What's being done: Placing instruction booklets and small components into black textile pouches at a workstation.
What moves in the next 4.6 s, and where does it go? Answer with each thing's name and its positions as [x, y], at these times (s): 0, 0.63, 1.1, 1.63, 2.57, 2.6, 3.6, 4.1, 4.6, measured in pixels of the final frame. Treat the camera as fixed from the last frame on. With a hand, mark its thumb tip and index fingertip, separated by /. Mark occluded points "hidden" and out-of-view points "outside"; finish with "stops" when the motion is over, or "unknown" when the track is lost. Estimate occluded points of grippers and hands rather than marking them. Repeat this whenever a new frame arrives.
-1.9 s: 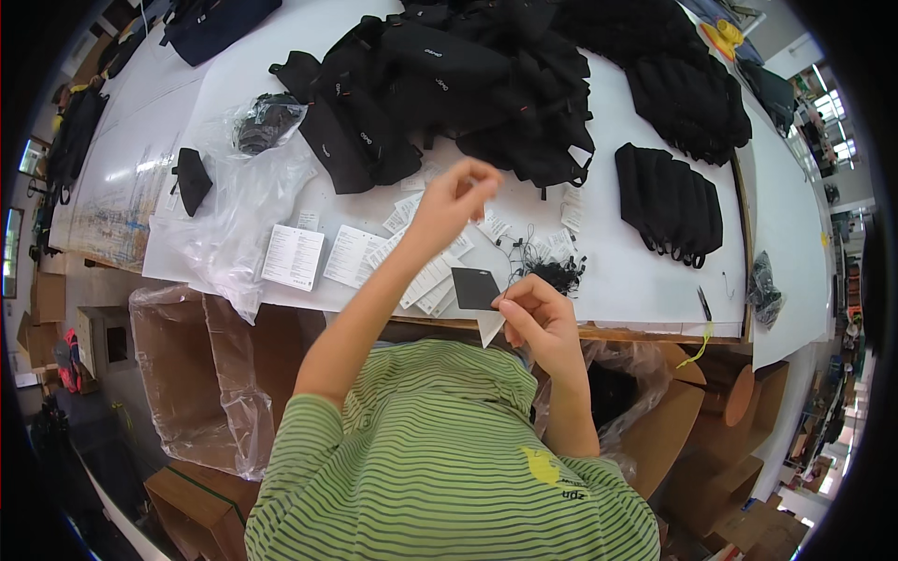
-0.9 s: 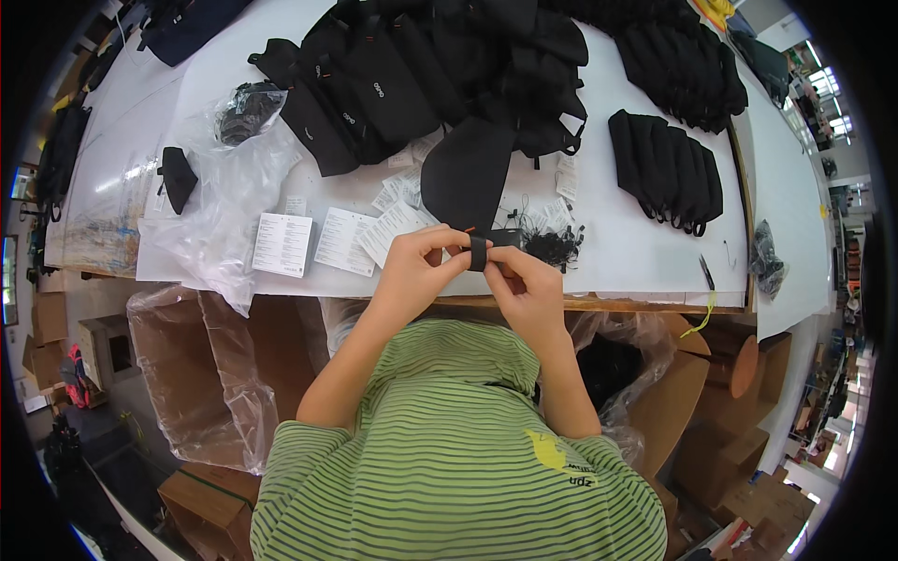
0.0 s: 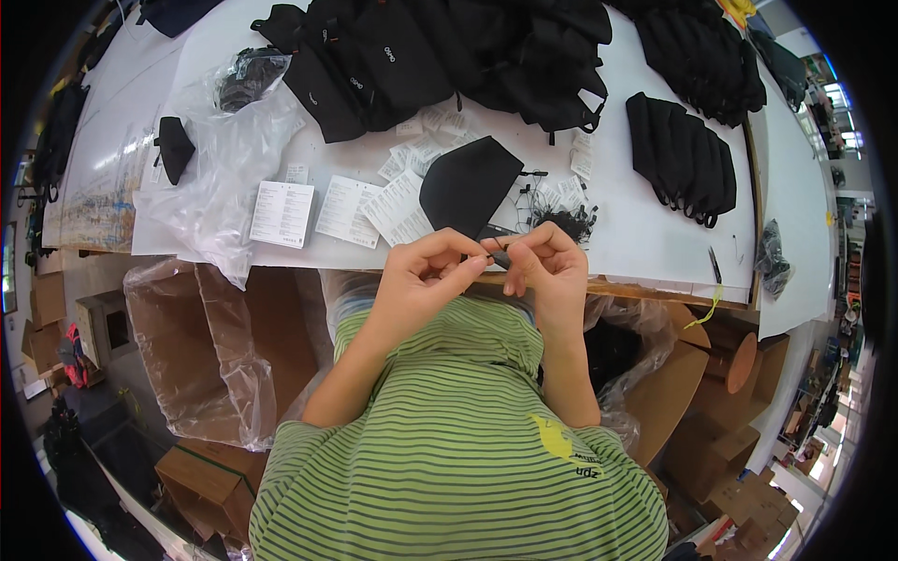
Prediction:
black zippered pouch: [467, 185] [468, 191] [471, 187] [474, 203] [458, 260] [457, 265] [432, 316] [411, 314] [450, 316]
black and white booklet tag: [498, 257] [490, 260] [498, 264] hidden hidden hidden [528, 314] [602, 288] [571, 218]
left hand: [480, 261]/[480, 258] [480, 273]/[468, 263] [483, 266]/[477, 260] [536, 335]/[531, 325] [439, 290]/[461, 267] [437, 291]/[459, 269] [409, 333]/[404, 320] [382, 315]/[379, 304] [423, 333]/[421, 313]
right hand: [512, 245]/[513, 247] [490, 273]/[499, 271] [510, 246]/[506, 261] [493, 238]/[504, 237] [498, 310]/[501, 304] [497, 312]/[501, 307] [511, 326]/[514, 301] [590, 296]/[590, 283] [590, 220]/[563, 237]

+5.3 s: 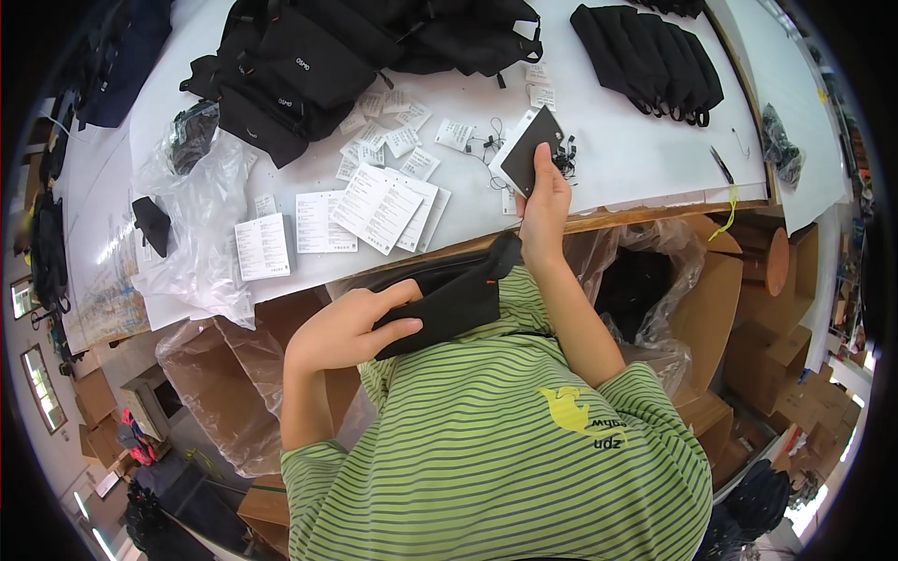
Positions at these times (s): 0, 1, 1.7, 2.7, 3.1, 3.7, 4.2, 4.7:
black zippered pouch: [442, 299] [469, 298] [491, 211] [468, 207] [455, 201] [376, 173] [427, 182] [475, 185]
left hand: [418, 326]/[414, 307] [444, 265]/[440, 248] [460, 174]/[457, 148] [489, 230]/[479, 189] [473, 209]/[469, 181] [359, 172]/[385, 161] [375, 205]/[361, 173] [392, 199]/[387, 183]
right hand: [545, 146]/[520, 180] [497, 327]/[508, 295] [531, 235]/[538, 216] [523, 107]/[516, 93] [504, 138]/[517, 132] [468, 235]/[475, 221] [489, 214]/[492, 185] [553, 177]/[553, 157]

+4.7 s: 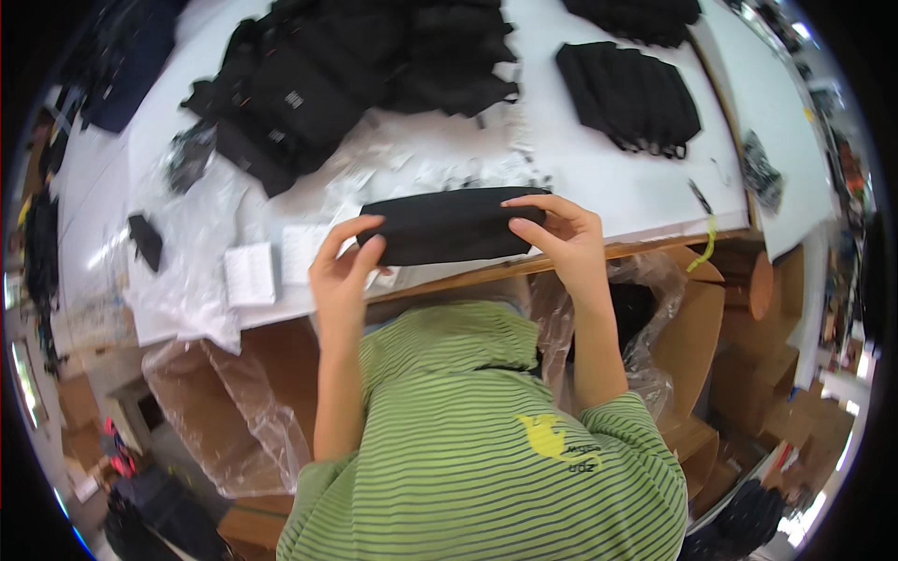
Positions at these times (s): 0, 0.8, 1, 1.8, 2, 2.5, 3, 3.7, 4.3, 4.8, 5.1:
black zippered pouch: [449, 227] [682, 112] [689, 105] stops
black and white booklet tag: [355, 244] [355, 244] [353, 241] [347, 264] [370, 267] [393, 277] [391, 282] [392, 291] [385, 297] [417, 328] [408, 253]
black tag string: hidden hidden hidden [545, 137] [566, 133] [428, 254] [420, 257] [424, 258] [417, 262] [410, 277] [435, 267]
left hand: [371, 240]/[367, 224] [344, 269]/[310, 244] [339, 260]/[312, 246] [387, 281]/[335, 246] [401, 283]/[364, 246] [409, 280]/[400, 266] [406, 283]/[397, 271] [405, 285]/[396, 272] [401, 293]/[400, 270] [397, 280]/[399, 279] [394, 174]/[378, 150]
right hand: [523, 220]/[524, 200] [697, 126]/[693, 137] [713, 126]/[719, 135] [550, 137]/[556, 138] [572, 111]/[575, 105] [439, 260]/[419, 216] [428, 266]/[409, 219] [430, 269]/[412, 225] [425, 269]/[420, 247] [418, 283]/[422, 283] [439, 258]/[439, 262]

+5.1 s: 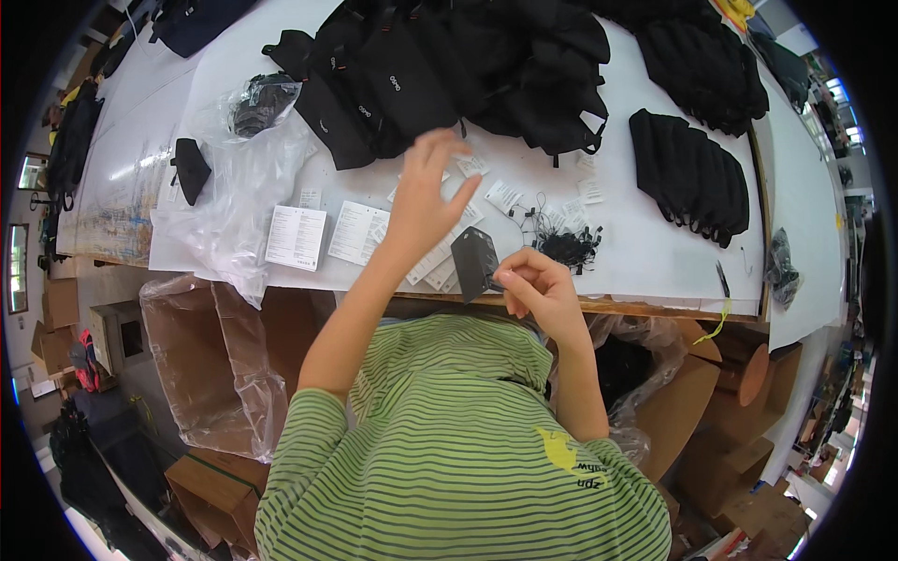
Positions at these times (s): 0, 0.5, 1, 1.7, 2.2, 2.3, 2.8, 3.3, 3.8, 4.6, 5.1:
black zippered pouch: [406, 80] [419, 72] [472, 171] [464, 167] [464, 167] [464, 167] [464, 167] [464, 167] [464, 167] [466, 192] [469, 190]
black and white booklet tag: [474, 262] [482, 272] [486, 275] [488, 269] [515, 280] [517, 285] [514, 297] [505, 296] [551, 301] [506, 278] [471, 261]
black tag string: [494, 282] [514, 282] [519, 272] [526, 276] hidden hidden hidden hidden [550, 277] [510, 274] [479, 273]
left hand: [477, 185]/[469, 158] [442, 73]/[425, 52] [455, 133]/[445, 111] [501, 289]/[502, 264] [538, 304]/[531, 251] [539, 311]/[535, 256] [513, 285]/[514, 262] [513, 281]/[510, 274] [550, 233]/[546, 226] [460, 275]/[458, 258] [430, 254]/[430, 249]
right hand: [500, 275]/[498, 278] [523, 275]/[518, 279] [529, 264]/[522, 268] [552, 264]/[546, 265] [527, 278]/[507, 268] [523, 284]/[501, 277] [517, 282]/[509, 287] [530, 281]/[515, 284] [564, 273]/[552, 278] [487, 272]/[487, 262] [493, 286]/[489, 266]

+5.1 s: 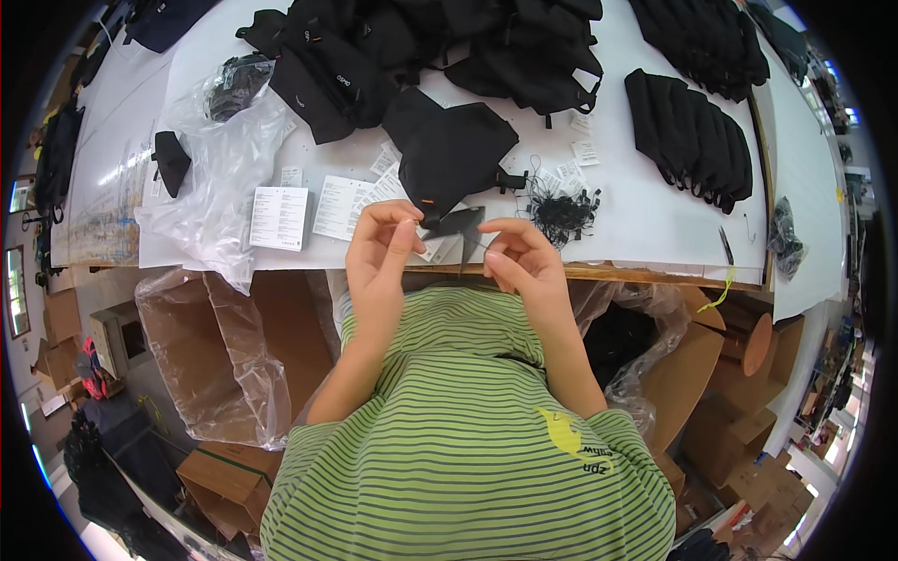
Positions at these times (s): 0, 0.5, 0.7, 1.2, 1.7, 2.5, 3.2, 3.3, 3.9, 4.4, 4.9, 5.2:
black zippered pouch: [456, 154] [464, 162] [465, 164] [467, 166] [473, 154] [488, 168] [480, 234] [476, 233] [464, 252] [440, 258] [455, 300] [464, 304]
black and white booklet tag: [460, 229] [489, 237] [493, 243] [493, 253] [504, 261] hidden hidden [522, 312] [512, 312] [498, 267] [620, 261] [649, 249]
black tag string: [470, 241] [485, 255] [494, 258] [495, 257] [516, 225] hidden hidden hidden hidden [497, 233] [567, 263] [589, 260]
left hand: [415, 224]/[415, 219] [470, 257]/[469, 250] [484, 266]/[482, 260] [484, 265]/[480, 259] [492, 226]/[478, 200] [455, 209]/[430, 161] [441, 255]/[460, 235] [439, 254]/[457, 230] [435, 269]/[448, 250] [425, 279]/[412, 260] [440, 313]/[452, 303] [444, 318]/[455, 310]
right hand: [486, 255]/[481, 234] [515, 243]/[509, 229] [510, 243]/[510, 224] [505, 247]/[512, 227] [516, 242]/[525, 225] [523, 218]/[517, 210] [531, 250]/[529, 239] [527, 254]/[526, 242] [514, 262]/[513, 249] [507, 285]/[485, 256] [609, 272]/[608, 262] [644, 254]/[637, 240]

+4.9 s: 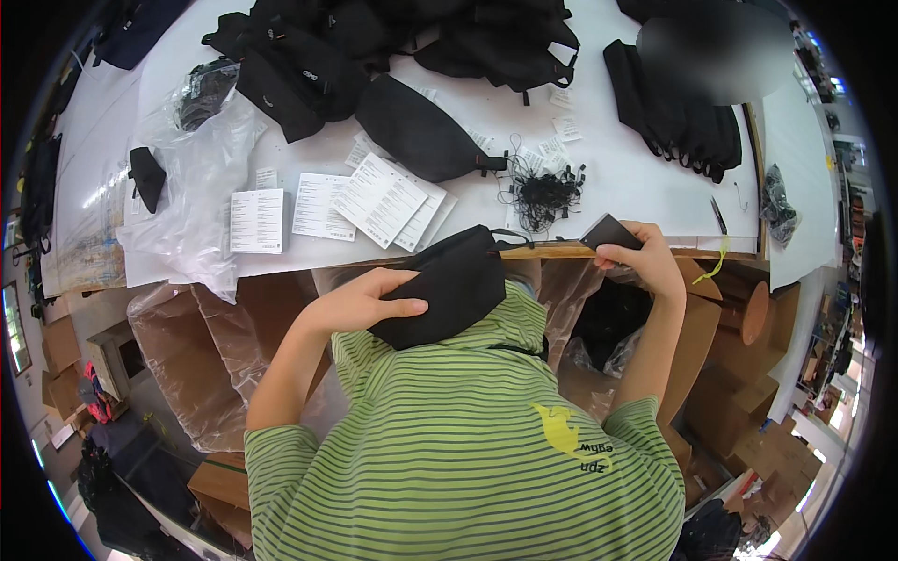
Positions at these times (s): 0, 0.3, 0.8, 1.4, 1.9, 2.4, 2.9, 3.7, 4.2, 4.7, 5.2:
black zippered pouch: [442, 288] [452, 291] [462, 302] [476, 292] [456, 290] [454, 264] [453, 225] [456, 226] [463, 224] [419, 178] [452, 182]
black and white booklet tag: [610, 236] [640, 222] [559, 175] [465, 258] hidden hidden hidden hidden hidden hidden hidden
black tag string: [556, 241] [578, 236] [570, 229] hidden hidden hidden hidden hidden hidden hidden hidden
left hand: [426, 303]/[439, 292] [431, 308]/[442, 298] [444, 322]/[450, 306] [455, 313]/[451, 290] [430, 236]/[423, 224] [354, 136]/[347, 136] [428, 217]/[405, 182] [456, 239]/[453, 209] [467, 229]/[464, 205] [400, 171]/[416, 161] [407, 201]/[395, 166]
right hand: [600, 247]/[598, 238] [634, 227]/[627, 213] [575, 179]/[561, 193] [481, 263]/[508, 259] [484, 316]/[491, 292] [494, 296]/[504, 281] [493, 265]/[499, 249] [552, 201]/[506, 179] [515, 205]/[524, 202] [509, 258]/[527, 239] [513, 238]/[524, 203]

